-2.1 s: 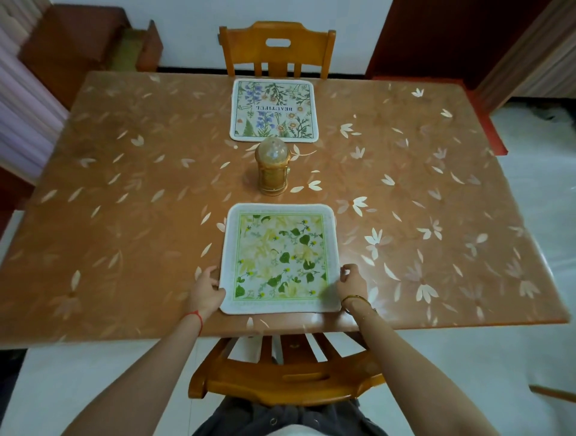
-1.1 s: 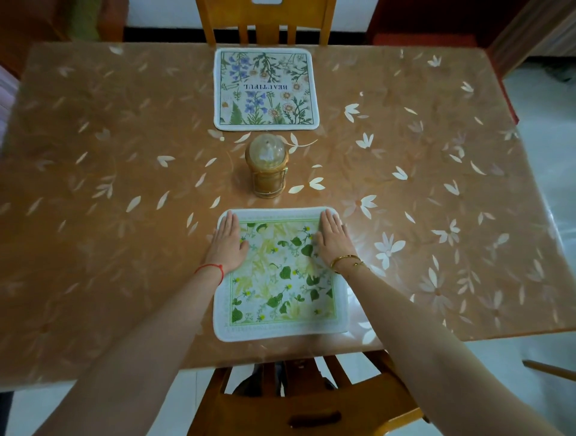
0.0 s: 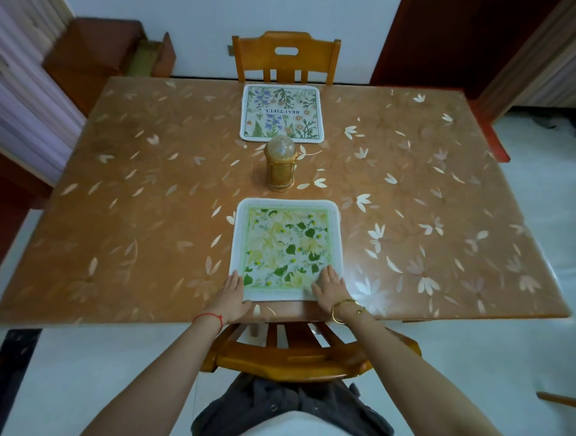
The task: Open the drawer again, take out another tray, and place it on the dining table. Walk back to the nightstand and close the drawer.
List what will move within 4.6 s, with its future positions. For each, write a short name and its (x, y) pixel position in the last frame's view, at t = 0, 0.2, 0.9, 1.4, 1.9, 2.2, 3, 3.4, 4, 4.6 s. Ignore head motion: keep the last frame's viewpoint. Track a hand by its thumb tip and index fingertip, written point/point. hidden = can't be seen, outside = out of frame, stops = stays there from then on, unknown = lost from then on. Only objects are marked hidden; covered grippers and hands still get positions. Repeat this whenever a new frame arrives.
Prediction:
left hand: (249, 299)/(238, 275) (253, 308)/(240, 287) (312, 266)/(315, 259) (483, 308)/(494, 301) outside outside outside outside outside outside
right hand: (314, 283)/(326, 267) (306, 297)/(321, 278) (407, 284)/(397, 278) outside outside outside outside outside outside outside

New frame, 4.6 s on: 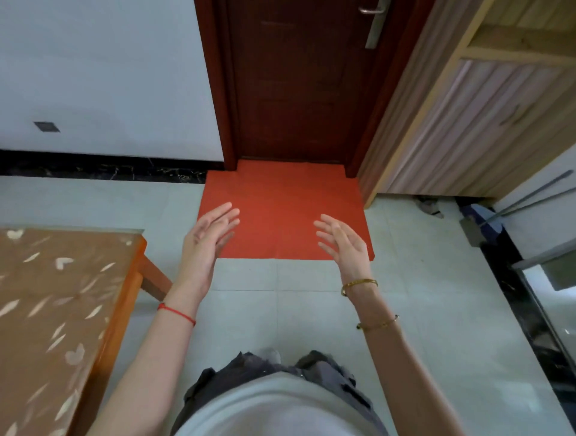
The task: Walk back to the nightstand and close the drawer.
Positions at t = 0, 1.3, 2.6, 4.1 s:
left hand: (228, 220)/(232, 205) (118, 101)/(112, 96) outside outside
right hand: (333, 224)/(321, 216) (186, 77)/(179, 83) outside outside

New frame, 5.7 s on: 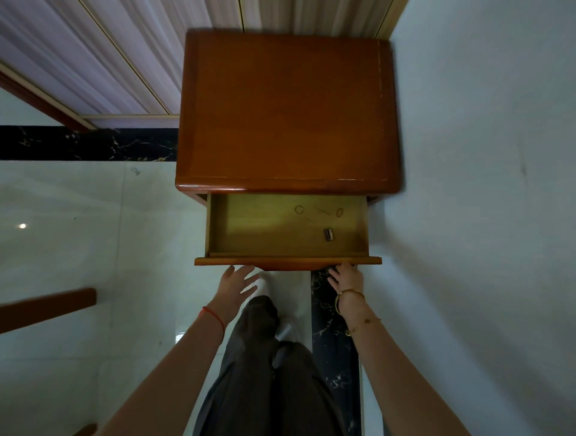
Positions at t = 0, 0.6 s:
wooden nightstand drawer: (288, 234) (288, 216)
left hand: (249, 268)/(251, 265) (245, 230)/(245, 224)
right hand: (338, 266)/(332, 264) (338, 226)/(336, 227)

